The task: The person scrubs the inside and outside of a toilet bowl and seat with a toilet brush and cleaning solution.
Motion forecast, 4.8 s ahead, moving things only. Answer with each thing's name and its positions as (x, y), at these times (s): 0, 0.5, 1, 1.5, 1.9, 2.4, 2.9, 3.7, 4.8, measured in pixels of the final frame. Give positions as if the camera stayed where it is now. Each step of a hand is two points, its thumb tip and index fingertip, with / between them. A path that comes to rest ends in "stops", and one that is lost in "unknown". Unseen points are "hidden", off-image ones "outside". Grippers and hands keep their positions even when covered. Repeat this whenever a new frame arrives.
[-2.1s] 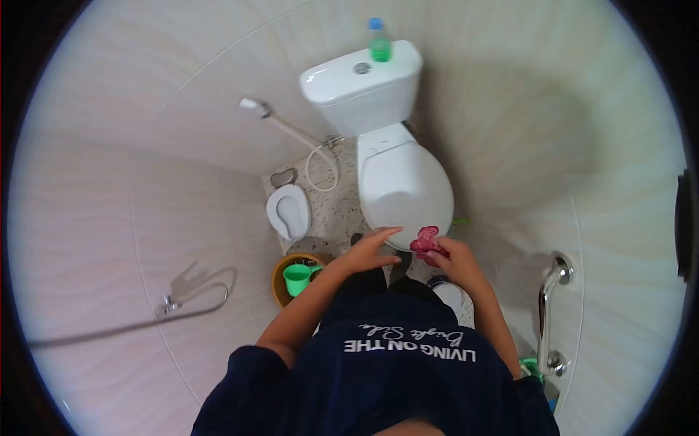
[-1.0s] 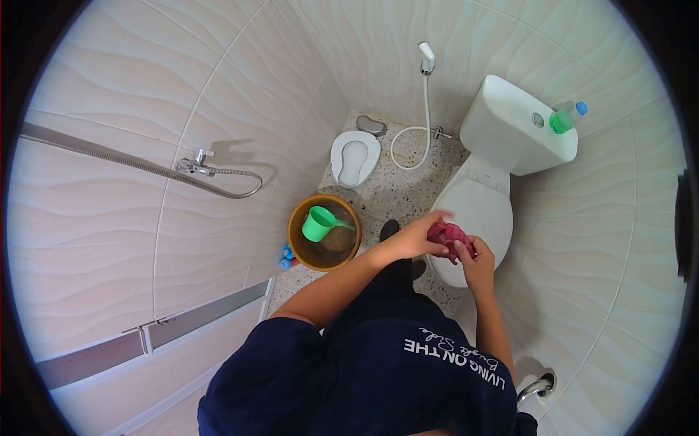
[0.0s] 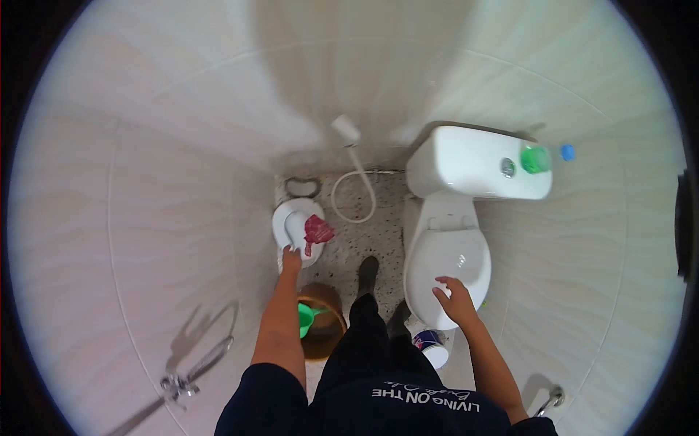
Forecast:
blue-capped bottle of green cleaner: (544, 158) (544, 158) (559, 190) (496, 331) (476, 352) (478, 347) (474, 306) (469, 299) (489, 280)
green toilet brush: (481, 305) (481, 305) (481, 305) (481, 305) (481, 305) (481, 305) (481, 305) (473, 299) (480, 353)
left hand: (299, 247)/(287, 242) (336, 260)/(332, 252) (368, 256)/(367, 251) (487, 304)/(495, 289) (484, 361)/(498, 354) (486, 349)/(495, 335) (473, 320)/(487, 303) (464, 310)/(477, 292) (487, 294)/(500, 269)
right hand: (437, 290)/(440, 279) (558, 179)/(578, 178) (552, 187)/(568, 184) (484, 334)/(507, 323) (457, 359)/(477, 344) (467, 354)/(484, 341) (462, 308)/(479, 298) (480, 297)/(474, 297) (455, 381)/(454, 373)

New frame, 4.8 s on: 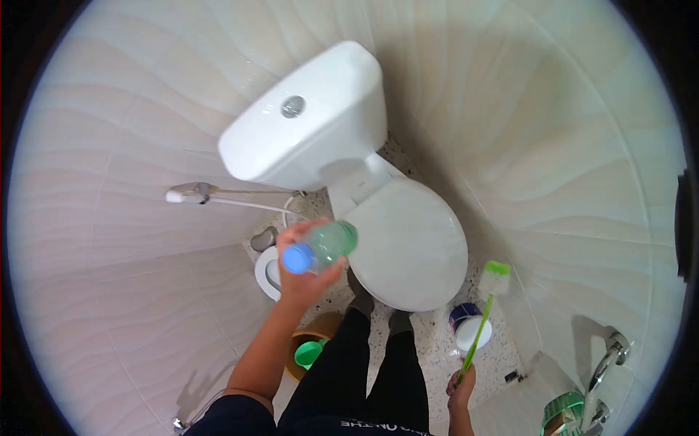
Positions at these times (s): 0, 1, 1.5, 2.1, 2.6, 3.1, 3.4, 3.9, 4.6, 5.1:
blue-capped bottle of green cleaner: (322, 245) (236, 116) stops
green toilet brush: (483, 319) (375, 189) (371, 177) (348, 200) (355, 198) (370, 161) (348, 194) (319, 213) (362, 194) (336, 220)
left hand: (344, 262)/(314, 225) (252, 123)/(227, 99) (272, 244)/(261, 223) (301, 247)/(303, 244) (312, 213)/(318, 212) (308, 240)/(313, 239) (309, 241)/(316, 239) (300, 251)/(303, 246) (313, 237)/(325, 244) (303, 235)/(313, 239)
right hand: (459, 370)/(459, 358) (371, 218)/(379, 204) (353, 201)/(363, 195) (334, 214)/(344, 209) (342, 224)/(349, 217) (356, 177)/(368, 169) (333, 217)/(344, 209) (311, 222)/(306, 220) (357, 201)/(363, 193) (325, 235)/(333, 229)

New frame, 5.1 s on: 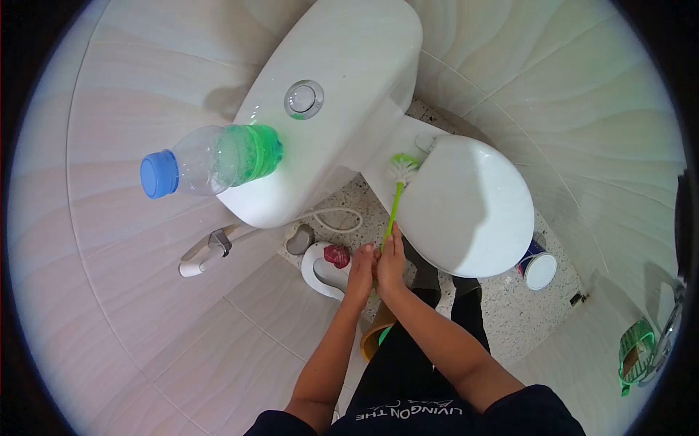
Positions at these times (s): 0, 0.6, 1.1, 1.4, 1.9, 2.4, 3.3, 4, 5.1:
green toilet brush: (393, 213) (407, 193) (431, 157) (438, 170) (409, 177) (405, 197) (449, 169) (495, 265) (543, 261)
left hand: (364, 247)/(373, 243) (367, 249)/(374, 246) (383, 255)/(392, 251) (391, 275)/(402, 267) (402, 300)/(414, 292) (406, 300)/(418, 293) (409, 283)/(416, 276) (412, 285)/(415, 279) (503, 286)/(502, 278)
right hand: (389, 237)/(392, 224) (411, 207)/(413, 193) (448, 185)/(442, 166) (466, 186)/(454, 172) (441, 173)/(425, 170) (436, 190)/(421, 186) (484, 188)/(470, 171) (519, 275)/(508, 262) (547, 287)/(549, 270)

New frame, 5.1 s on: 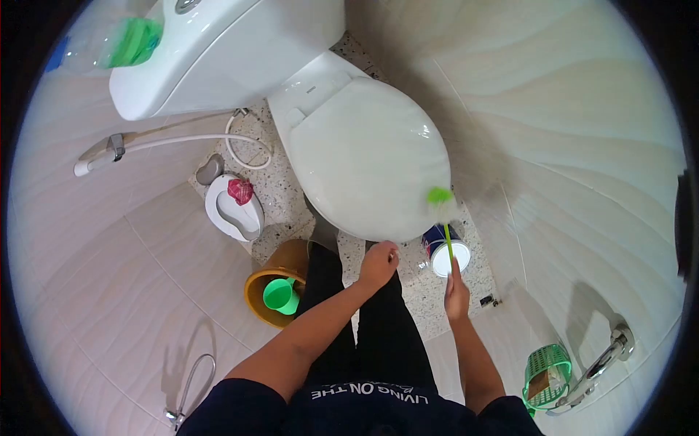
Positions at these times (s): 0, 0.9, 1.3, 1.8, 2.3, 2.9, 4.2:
green toilet brush: (449, 243) (487, 244) (478, 233) (434, 205) (289, 138) (214, 170) (243, 137)
white toilet lid: (371, 159) (373, 162) (380, 125) (279, 62) (274, 65) stops
left hand: (395, 256)/(396, 248) (430, 246)/(434, 237) (361, 262)/(405, 260) (146, 94)/(159, 31) (129, 116)/(130, 83) (151, 116)/(162, 68) (157, 114)/(159, 69)
right hand: (448, 273)/(454, 255) (478, 281)/(483, 265) (473, 274)/(479, 253) (438, 252)/(442, 228) (297, 199)/(309, 165) (234, 226)/(241, 190) (236, 198)/(259, 157)

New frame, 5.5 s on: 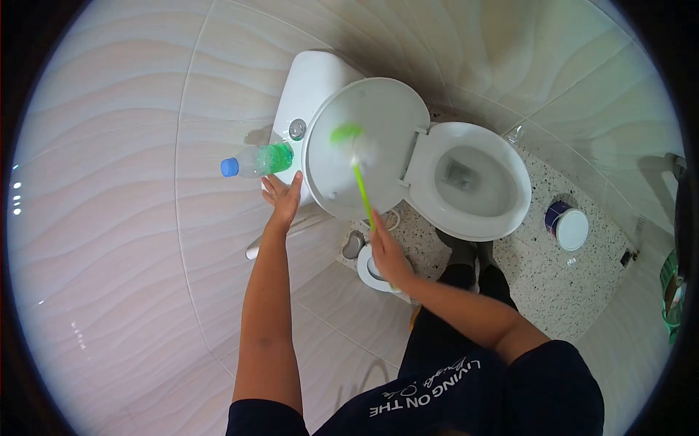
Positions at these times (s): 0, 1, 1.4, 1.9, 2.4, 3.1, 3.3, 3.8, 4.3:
green toilet brush: (365, 199) (384, 194) (395, 179) (393, 200) (387, 217) (362, 259) (365, 253) (356, 229) (383, 211)
right hand: (375, 231)/(381, 205) (384, 213)/(390, 197) (388, 201)/(394, 186) (387, 224)/(394, 206) (383, 237)/(391, 222) (362, 282)/(368, 263) (369, 282)/(371, 260) (371, 263)/(371, 239) (382, 241)/(388, 221)

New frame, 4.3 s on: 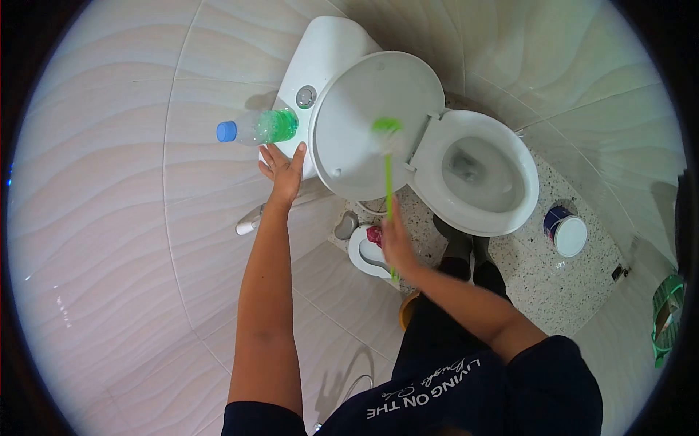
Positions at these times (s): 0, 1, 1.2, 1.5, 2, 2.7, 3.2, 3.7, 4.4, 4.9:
green toilet brush: (390, 194) (452, 156) (452, 167) (475, 151) (491, 138) (541, 211) (553, 195) (527, 168) (527, 160) (544, 208)
right hand: (386, 226)/(394, 206) (458, 188)/(460, 170) (459, 195)/(461, 176) (487, 184)/(488, 165) (508, 169)/(506, 149) (551, 238)/(550, 218) (562, 222)/(560, 203) (549, 184)/(536, 167) (551, 187)/(545, 169) (554, 239)/(554, 221)

